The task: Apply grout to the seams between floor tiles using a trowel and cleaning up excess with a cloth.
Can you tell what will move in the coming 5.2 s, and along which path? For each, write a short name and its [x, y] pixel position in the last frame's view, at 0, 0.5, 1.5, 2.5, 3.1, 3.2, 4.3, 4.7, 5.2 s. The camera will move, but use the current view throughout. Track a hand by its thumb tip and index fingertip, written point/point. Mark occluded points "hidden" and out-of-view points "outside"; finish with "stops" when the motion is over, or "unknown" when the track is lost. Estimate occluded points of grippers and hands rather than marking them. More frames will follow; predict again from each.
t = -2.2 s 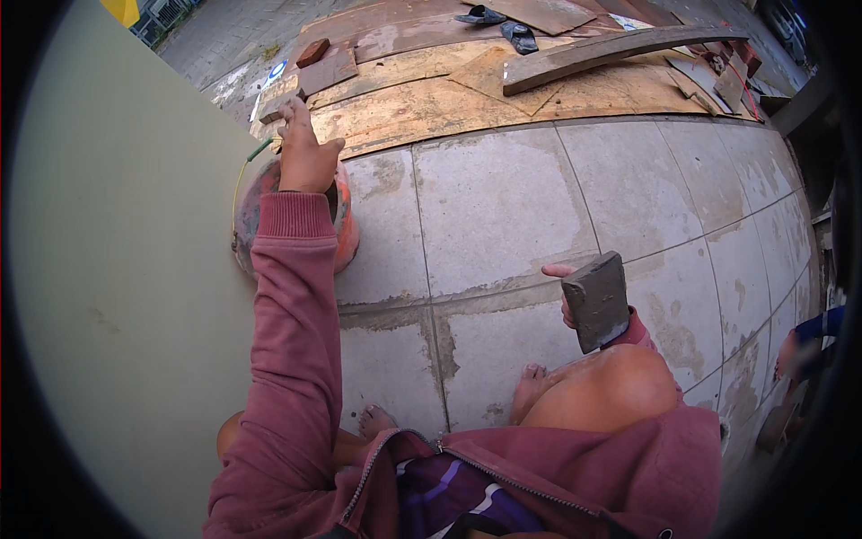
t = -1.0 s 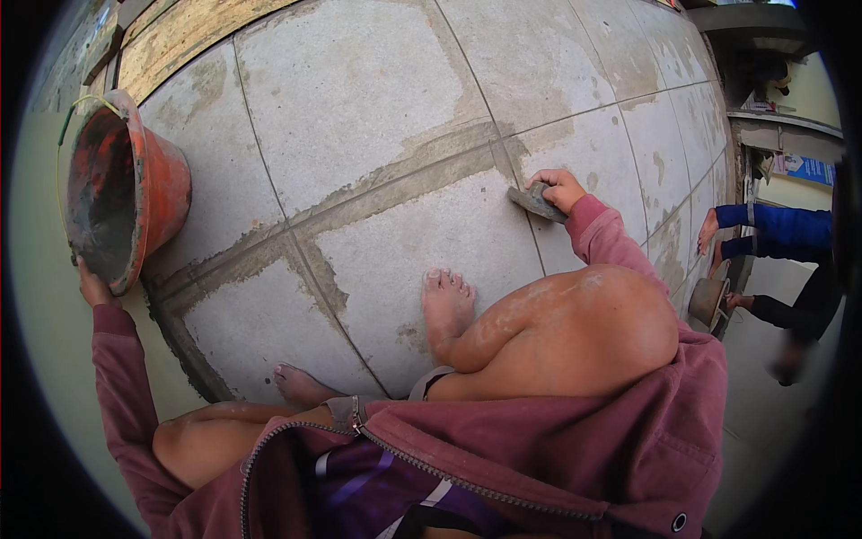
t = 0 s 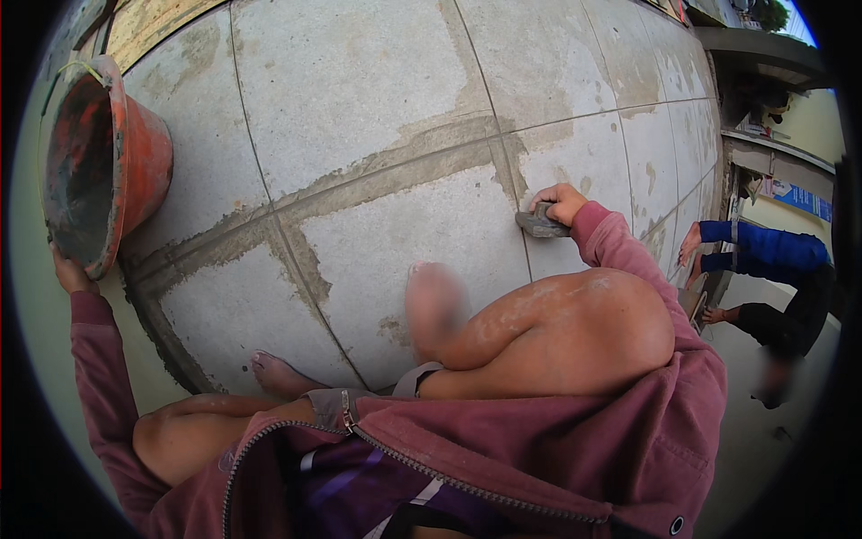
orange grout bucket: [105, 168] [105, 161] [148, 117] [265, 42] [410, 11] [408, 9] [275, 0] [273, 4] [297, 8]
gray grout trowel: [541, 222] [516, 141] [536, 176] [390, 99] [329, 78] [347, 79] [488, 256] [510, 267] [515, 218]
left hand: [52, 243]/[61, 232] [54, 238]/[63, 230] [46, 211]/[53, 192] [171, 13]/outside outside outside outside outside outside
right hand: [549, 214]/[533, 210] [532, 134]/[517, 120] [546, 174]/[533, 158] [399, 77]/[371, 57] [348, 56]/[339, 64] [358, 57]/[346, 65] [496, 254]/[507, 235] [513, 265]/[524, 246] [529, 214]/[519, 205]

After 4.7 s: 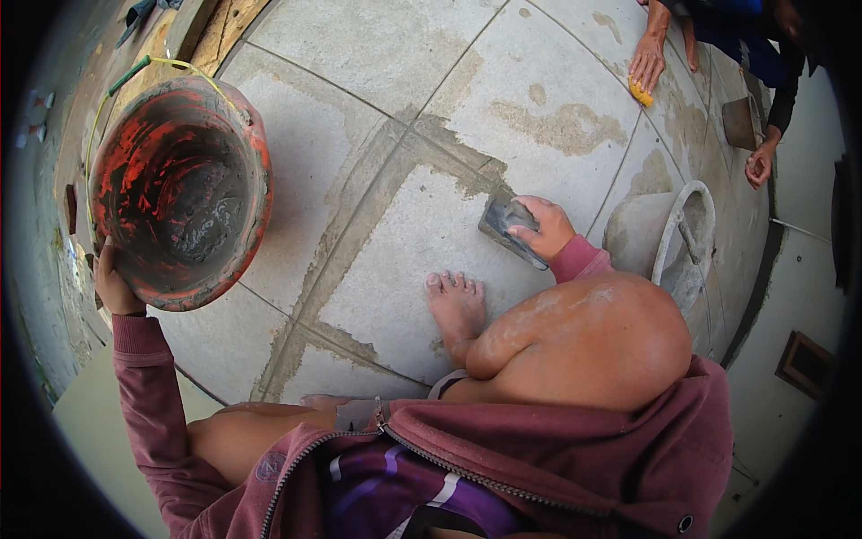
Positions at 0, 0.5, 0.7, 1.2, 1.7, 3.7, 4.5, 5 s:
orange grout bucket: [181, 193] [187, 193] [188, 184] [184, 183] [185, 185] [185, 168] [188, 158] [180, 167]
gray grout trowel: [513, 229] [488, 179] [546, 222] [525, 227] [491, 158] [559, 254] [531, 245] [501, 285]
left hand: [109, 250]/[110, 232] [103, 225]/[110, 206] [102, 219]/[108, 195] [98, 215]/[91, 191] [95, 213]/[101, 190] [93, 202]/[102, 186] [97, 178]/[107, 161] [105, 202]/[112, 190]
right hand: [514, 225]/[515, 199] [497, 167]/[483, 165] [550, 208]/[537, 203] [537, 227]/[529, 209] [500, 159]/[479, 146] [580, 262]/[573, 241] [537, 234]/[538, 221] [511, 287]/[501, 270]

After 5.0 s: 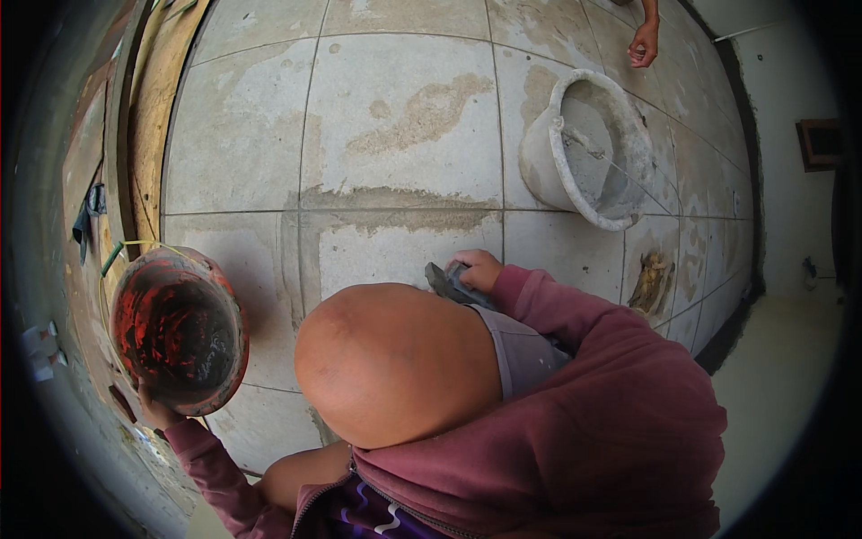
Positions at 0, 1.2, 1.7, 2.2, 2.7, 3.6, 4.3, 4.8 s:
orange grout bucket: [179, 329] [182, 335] [180, 334] [184, 340] [182, 346] [183, 335] [184, 338] [182, 355]
gray grout trowel: [454, 283] [490, 219] [471, 234] [507, 238] [490, 234] [244, 329] [267, 308] [325, 178]
left hand: [142, 380]/[143, 369] [146, 393]/[141, 376] [144, 388]/[142, 374] [149, 397]/[147, 385] [150, 403]/[151, 387] [149, 369]/[144, 362] [149, 347]/[146, 341] [156, 386]/[150, 379]
right hand: [462, 280]/[447, 271] [503, 227]/[498, 208] [475, 217]/[474, 210] [513, 226]/[513, 216] [496, 222]/[495, 216] [258, 314]/[222, 313] [248, 302]/[247, 301] [327, 168]/[309, 163]

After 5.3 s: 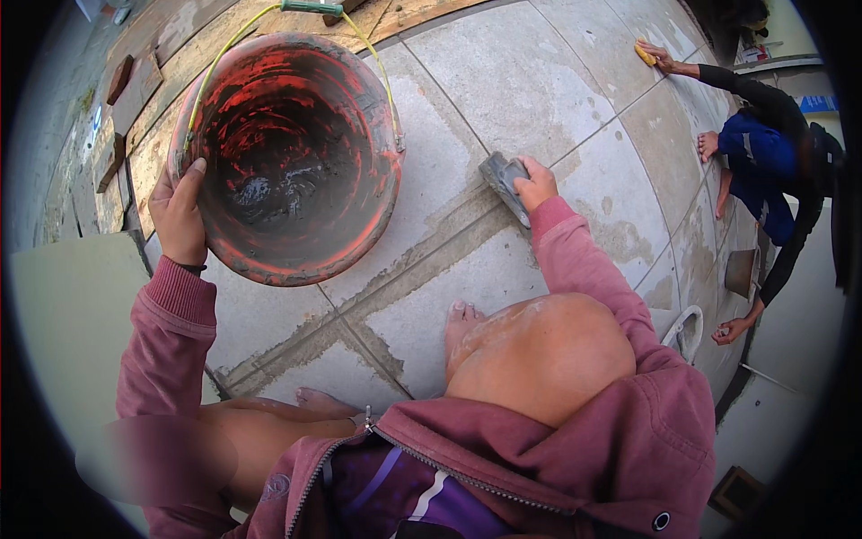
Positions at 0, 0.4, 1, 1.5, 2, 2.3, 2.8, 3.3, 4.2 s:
orange grout bucket: [287, 159] [290, 157] [269, 163] [270, 171] [281, 165] [273, 165] [273, 172] [282, 186] [278, 171]
gray grout trowel: [508, 186] [482, 145] [490, 165] [470, 130] [532, 202] [465, 156] [491, 150] [422, 188] [478, 135]
left hand: [195, 163]/[194, 139] [191, 152]/[195, 133] [172, 180]/[177, 161] [169, 176]/[171, 165] [182, 160]/[185, 143] [179, 177]/[182, 160] [170, 170]/[175, 156] [211, 177]/[208, 153] [202, 182]/[198, 157]
right hand: [516, 181]/[514, 160] [492, 131]/[475, 119] [507, 157]/[498, 140] [482, 115]/[464, 110] [547, 192]/[521, 192] [475, 142]/[468, 130] [498, 131]/[482, 136] [447, 171]/[400, 159] [486, 125]/[463, 121]

